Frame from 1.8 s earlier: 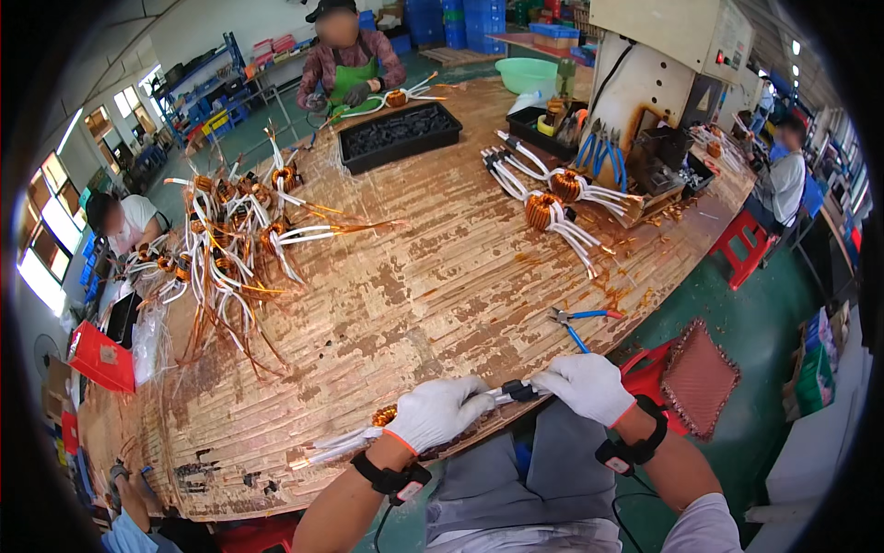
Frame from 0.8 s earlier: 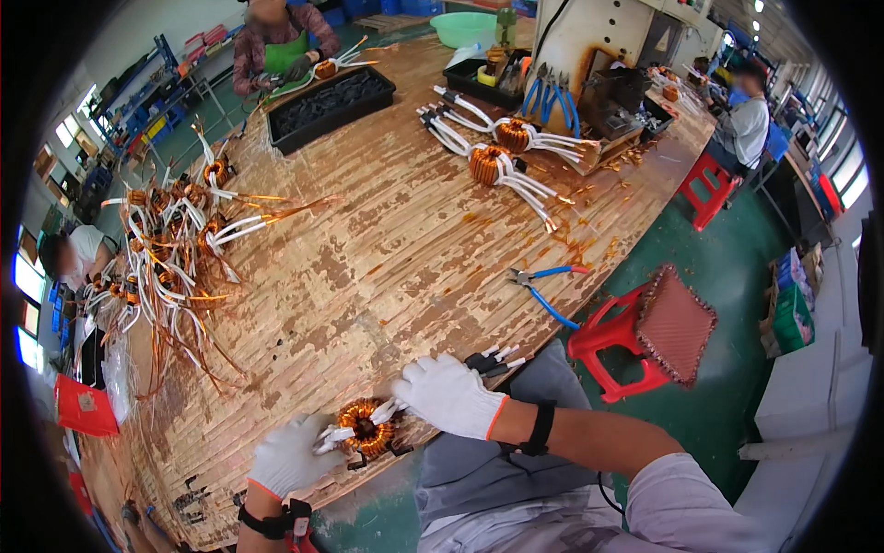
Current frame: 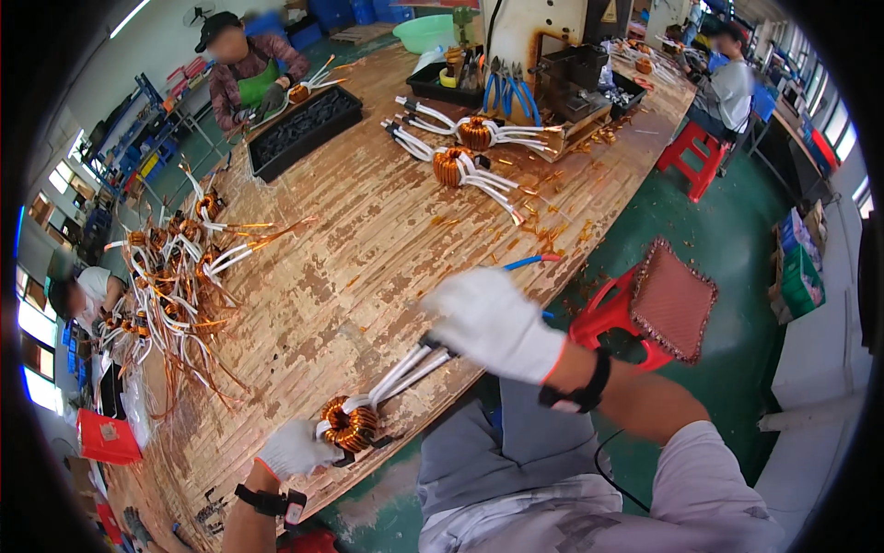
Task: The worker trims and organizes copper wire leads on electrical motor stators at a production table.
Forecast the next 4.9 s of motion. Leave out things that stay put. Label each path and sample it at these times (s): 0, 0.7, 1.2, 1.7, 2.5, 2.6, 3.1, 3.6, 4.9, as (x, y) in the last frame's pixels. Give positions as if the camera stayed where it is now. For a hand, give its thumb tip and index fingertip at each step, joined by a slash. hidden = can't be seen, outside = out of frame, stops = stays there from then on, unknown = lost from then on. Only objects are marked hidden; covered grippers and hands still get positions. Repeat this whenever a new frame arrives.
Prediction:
copper coil with white leads: (349, 423) (374, 170) (428, 131) (438, 128) stops
left hand: (338, 458)/(323, 447) (399, 177)/(409, 201) (466, 135)/(468, 156) (330, 362)/(335, 376) (318, 375)/(329, 390) (320, 375)/(329, 390) (325, 368)/(334, 386) (340, 360)/(347, 383) (343, 357)/(348, 380)
right hand: (445, 340)/(440, 324) (550, 233)/(555, 224) (551, 235)/(554, 223) (556, 231)/(557, 223) (559, 233)/(560, 226) (560, 233)/(560, 226) (502, 126)/(500, 110) (516, 124)/(519, 122) (541, 129)/(554, 131)

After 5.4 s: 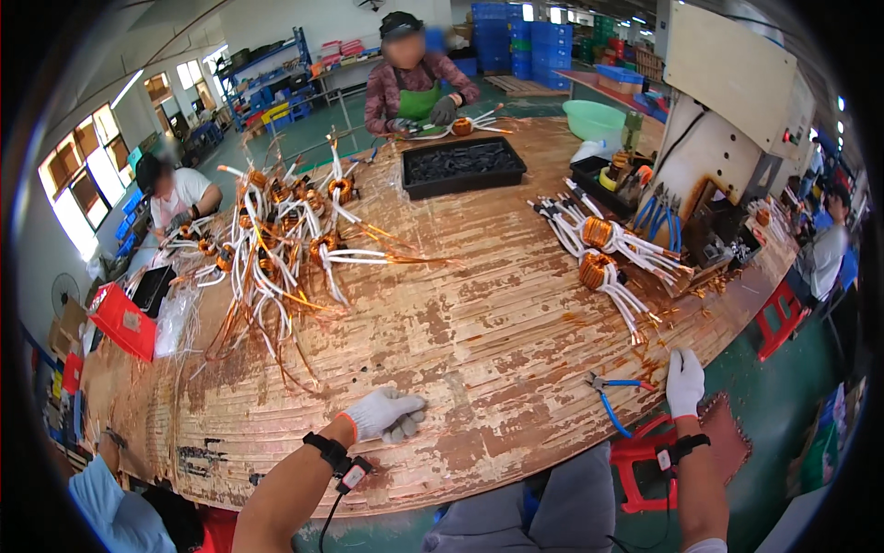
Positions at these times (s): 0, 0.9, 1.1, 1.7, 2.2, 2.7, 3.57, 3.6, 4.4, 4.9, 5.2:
left hand: (423, 401)/(418, 421) (398, 395)/(394, 413) (397, 395)/(394, 411) (414, 405)/(414, 422) (415, 404)/(417, 421) (412, 404)/(414, 421) (411, 404)/(409, 422) (411, 404)/(409, 422) (412, 404)/(410, 423) (397, 394)/(393, 411) (397, 395)/(393, 414)
right hand: (675, 352)/(676, 352) (654, 352)/(657, 353) (653, 351)/(655, 352) (660, 352)/(662, 350) (662, 353)/(663, 352) (659, 354)/(662, 352) (660, 353)/(661, 351) (660, 353)/(662, 351) (662, 353)/(664, 350) (653, 350)/(657, 350) (652, 351)/(656, 352)

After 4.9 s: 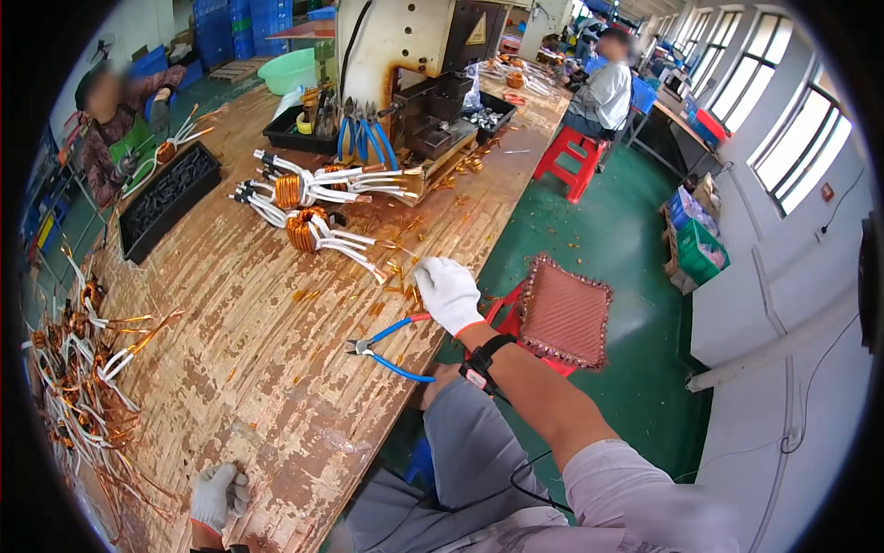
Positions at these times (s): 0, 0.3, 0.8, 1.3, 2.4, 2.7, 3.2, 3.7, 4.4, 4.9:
left hand: (227, 464)/(237, 481) (228, 466)/(238, 483) (229, 464)/(238, 478) (241, 459)/(253, 473) (240, 466)/(252, 480) stops
right hand: (417, 272)/(424, 269) (416, 274)/(423, 271) (419, 271)/(425, 268) (437, 267)/(442, 263) (430, 267)/(433, 262) stops

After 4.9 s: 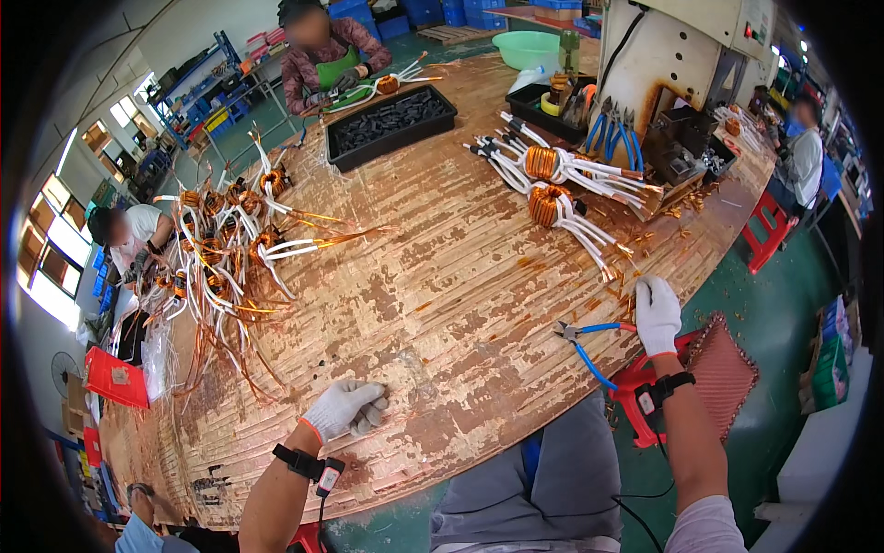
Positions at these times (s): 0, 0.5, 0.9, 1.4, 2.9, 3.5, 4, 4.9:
left hand: (379, 387)/(382, 406) (380, 387)/(383, 407) (381, 386)/(384, 405) (379, 386)/(382, 405) (379, 384)/(383, 398) (362, 380)/(363, 400) stops

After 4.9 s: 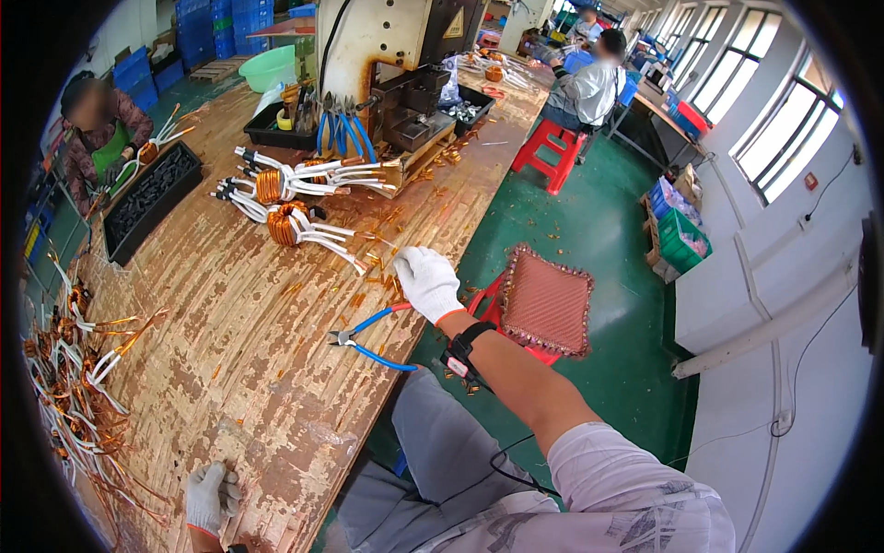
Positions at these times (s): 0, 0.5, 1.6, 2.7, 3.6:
right hand: (397, 262)/(403, 258) (399, 261)/(402, 258) (409, 257)/(412, 252) (407, 259)/(411, 252) (400, 360)/(386, 304)

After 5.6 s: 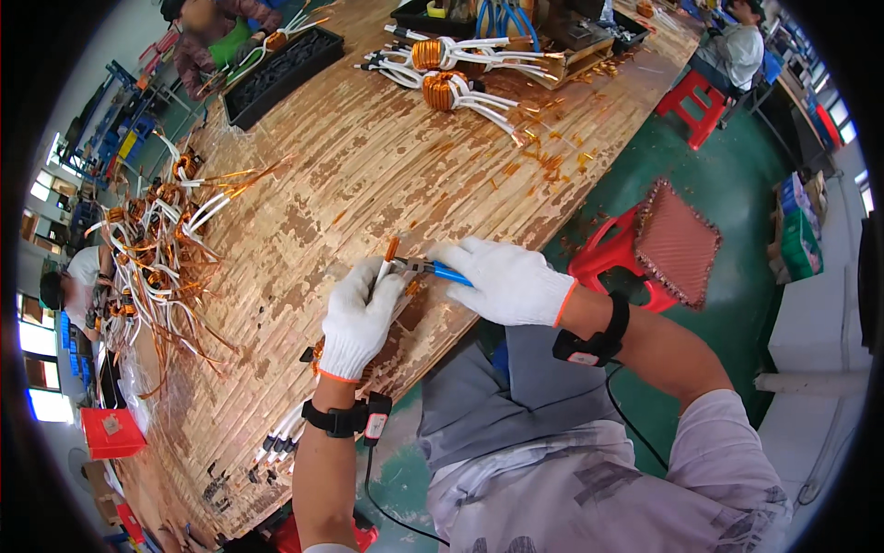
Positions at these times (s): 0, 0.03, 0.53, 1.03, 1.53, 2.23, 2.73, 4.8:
copper coil with white leads: (320, 355) (319, 356) (323, 355) (327, 353) (356, 367) (356, 363) (329, 354) (360, 367)
blue-handled cutting pliers: (435, 270) (435, 270) (448, 283) (453, 265) (448, 272) (450, 280) stops
left hand: (390, 277)/(391, 271) (391, 277)/(392, 272) (417, 286)/(403, 278) (416, 273)/(403, 287) (386, 262)/(403, 271) (396, 265)/(407, 271) (416, 277)/(397, 286) (414, 285)/(407, 286)
right hand: (452, 290)/(441, 253) (453, 291)/(441, 253) (462, 310)/(456, 303) (445, 304)/(445, 268) (457, 295)/(447, 254) (463, 305)/(457, 273) (438, 312)/(440, 278) (461, 299)/(457, 275)

